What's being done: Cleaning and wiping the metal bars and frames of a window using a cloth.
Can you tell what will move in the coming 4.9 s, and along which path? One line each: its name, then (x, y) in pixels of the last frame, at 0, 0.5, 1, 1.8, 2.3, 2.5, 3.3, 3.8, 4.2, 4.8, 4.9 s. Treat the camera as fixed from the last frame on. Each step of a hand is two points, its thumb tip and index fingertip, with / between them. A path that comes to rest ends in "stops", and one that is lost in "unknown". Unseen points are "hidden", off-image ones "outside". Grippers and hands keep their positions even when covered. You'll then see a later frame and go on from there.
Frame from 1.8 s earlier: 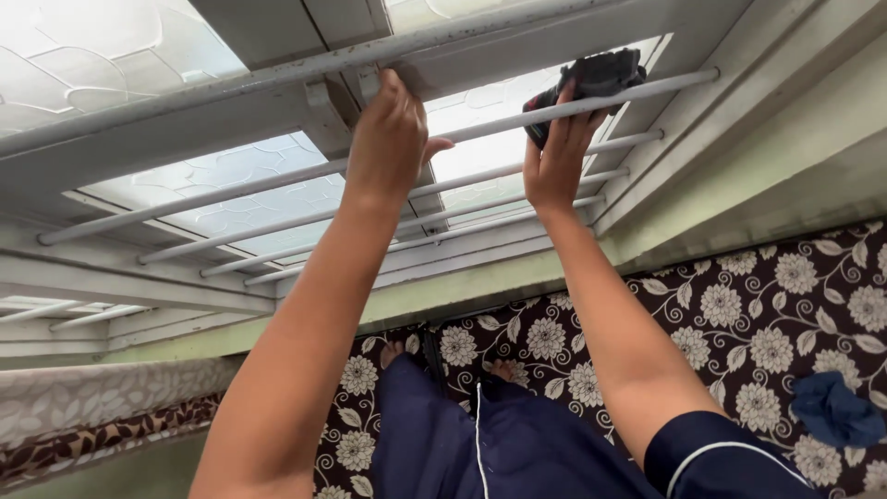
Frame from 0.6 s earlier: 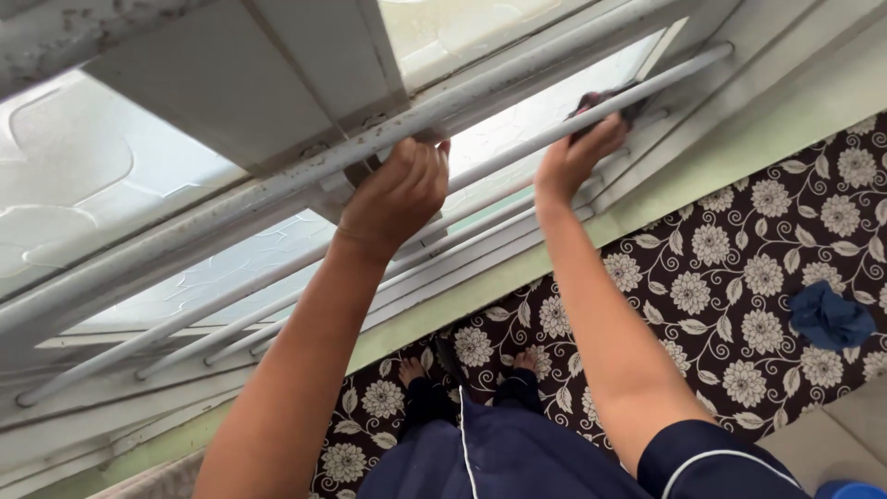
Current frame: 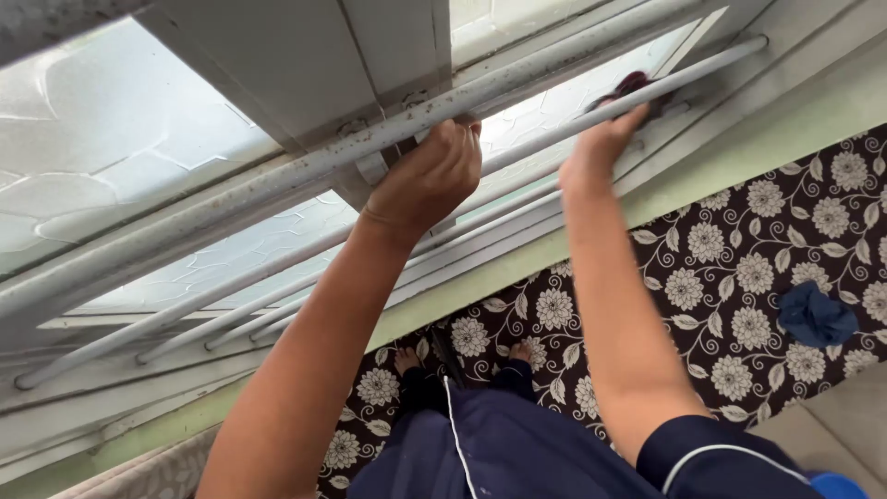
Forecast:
dark grey cloth with red trim: (628, 97) (578, 129) (563, 207) (485, 212) (476, 202) (482, 190) (549, 165) (542, 166) (557, 164) (583, 170) (568, 174)
left hand: (466, 128)/(443, 134) (470, 146)/(460, 131) (521, 152)/(538, 122) (433, 189)/(371, 158) (459, 178)/(357, 147) (456, 176)/(395, 142) (403, 183)/(363, 157) (394, 180)/(347, 153) (389, 179)/(354, 152) (399, 178)/(351, 152) (397, 179)/(346, 155)
right hand: (615, 96)/(639, 87) (559, 134)/(590, 118) (567, 230)/(578, 211) (508, 209)/(494, 182) (472, 204)/(467, 186) (474, 193)/(469, 186) (553, 157)/(563, 141) (546, 154)/(546, 145) (554, 163)/(561, 154) (596, 175)/(591, 162) (564, 166)/(563, 165)

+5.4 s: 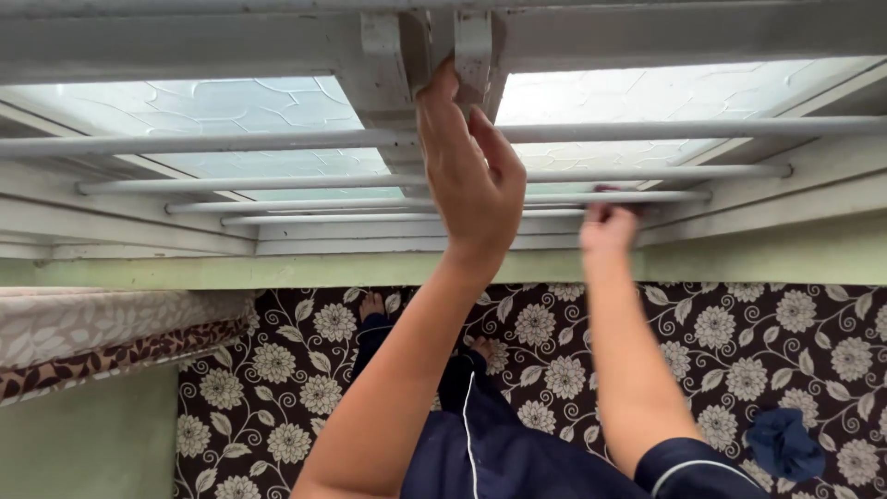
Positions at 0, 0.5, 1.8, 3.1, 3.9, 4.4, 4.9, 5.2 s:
dark grey cloth with red trim: (610, 201) hidden (582, 231) (563, 230) (575, 240) (584, 238) (577, 232) (537, 238)
left hand: (477, 113)/(450, 69) (471, 107)/(452, 59) (474, 109)/(459, 58) (495, 110)/(479, 43) (494, 146)/(497, 57) (496, 159)/(516, 58) (539, 144)/(545, 56) (531, 131)/(524, 42)
right hand: (613, 200)/(611, 190) (562, 186)/(558, 182) (582, 227)/(592, 213) (505, 221)/(517, 221) (475, 218)/(463, 213) (468, 231)/(462, 215) (497, 233)/(506, 207) (564, 161)/(564, 156)

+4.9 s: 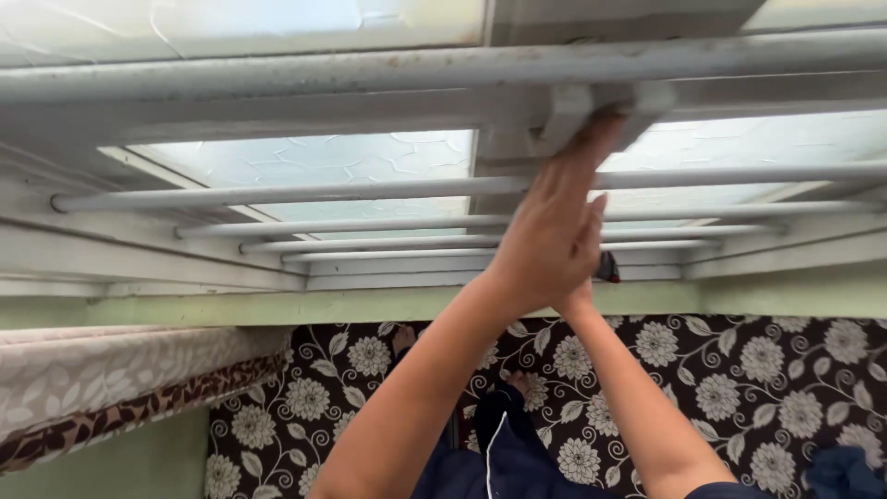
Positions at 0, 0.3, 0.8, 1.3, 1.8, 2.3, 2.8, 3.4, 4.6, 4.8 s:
dark grey cloth with red trim: (604, 266) (564, 271) (564, 271) (564, 271) (564, 271) (564, 271) (564, 271) (564, 271) (568, 258) (523, 271)
left hand: (596, 202)/(608, 130) (587, 189)/(584, 113) (575, 149)/(555, 128) (561, 106)/(548, 117) (552, 96)/(550, 86) (524, 105)/(523, 91) (536, 93)/(538, 96) (595, 128)/(578, 120) (550, 176)/(541, 158) (537, 162)/(499, 128)
right hand: (532, 270)/(540, 244) (615, 215)/(614, 209) (671, 115)/(629, 136) (659, 163)/(642, 151) (773, 82)/(759, 83) (648, 137)/(638, 122) (621, 97)/(582, 126) (619, 117)/(591, 122) (536, 276)/(534, 272) (547, 276)/(539, 270)

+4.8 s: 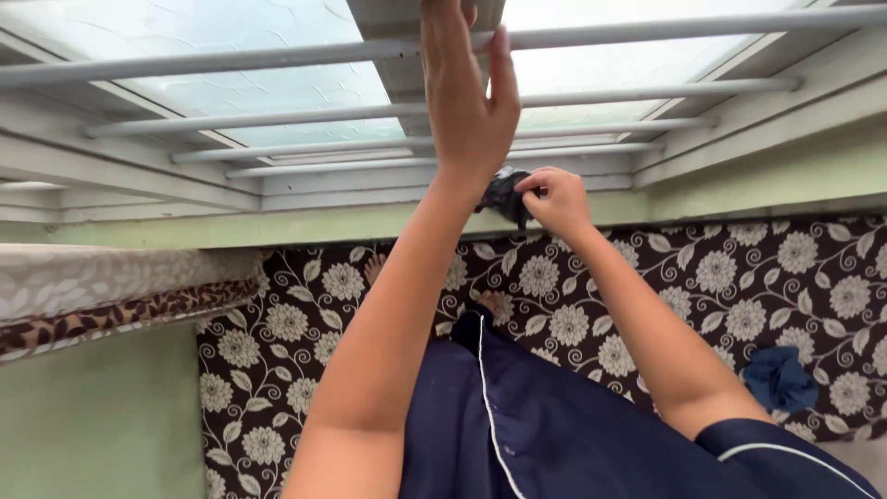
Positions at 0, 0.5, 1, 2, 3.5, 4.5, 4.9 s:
dark grey cloth with red trim: (507, 195) (614, 62) hidden hidden hidden hidden hidden
left hand: (499, 32)/outside (614, 133)/outside unknown
right hand: (527, 191)/(519, 185) outside unknown

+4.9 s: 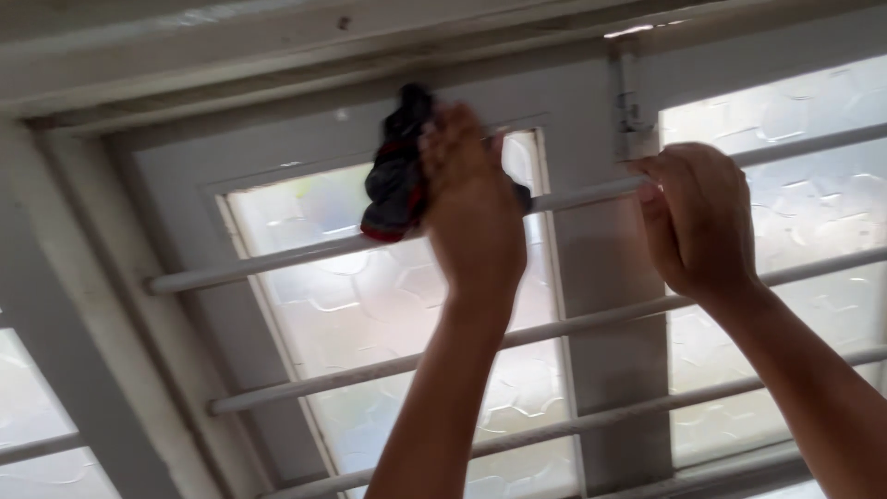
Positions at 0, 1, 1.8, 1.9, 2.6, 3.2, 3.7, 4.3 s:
dark grey cloth with red trim: (423, 169) (514, 259) (501, 285) (500, 278) (530, 362) (509, 397) (508, 420) (517, 408)
left hand: (499, 139)/(460, 108) (580, 313)/(567, 289) (512, 336)/(541, 294) (505, 321)/(538, 277) (553, 382)/(575, 360) (558, 382)/(538, 350) (559, 432)/(543, 387) (562, 389)/(540, 390)
right hand: (647, 187)/(640, 167) (624, 194)/(637, 171) (617, 180)/(613, 174) (616, 185)/(613, 177) (568, 330)/(563, 271) (592, 333)/(605, 284) (584, 351)/(593, 302) (594, 396)/(580, 350)

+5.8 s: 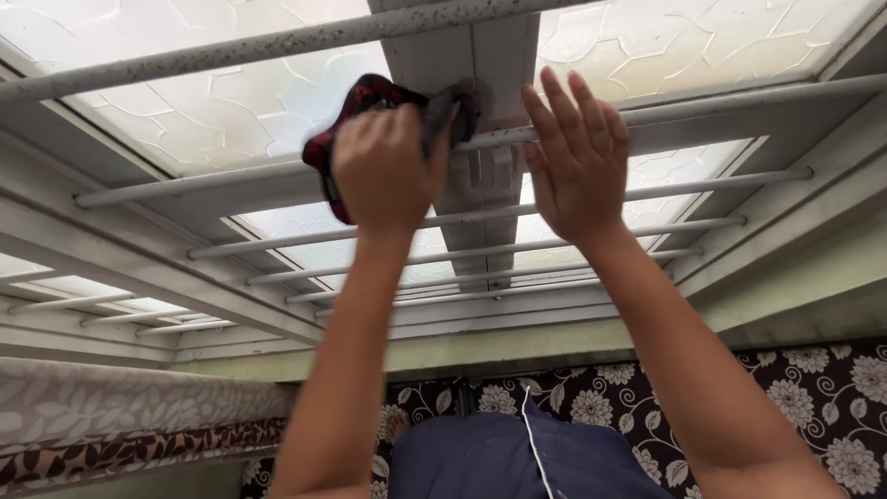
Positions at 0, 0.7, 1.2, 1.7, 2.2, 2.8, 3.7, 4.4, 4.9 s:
dark grey cloth with red trim: (388, 136) (435, 196) (454, 188) (457, 197) (431, 247) (463, 220) (453, 217) (465, 213) (476, 231)
left hand: (443, 121)/(411, 126) (463, 206)/(444, 181) (473, 194)/(480, 162) (483, 192)/(486, 161) (444, 270)/(456, 258) (458, 230)/(459, 196) (462, 239)/(457, 192) (454, 240)/(485, 191) (484, 257)/(497, 230)
right hand: (532, 142)/(529, 89) (526, 144)/(522, 112) (531, 154)/(514, 119) (530, 162)/(516, 124) (529, 160)/(520, 119) (539, 163)/(532, 129) (542, 165)/(544, 128) (548, 168)/(553, 130) (560, 195)/(561, 154)

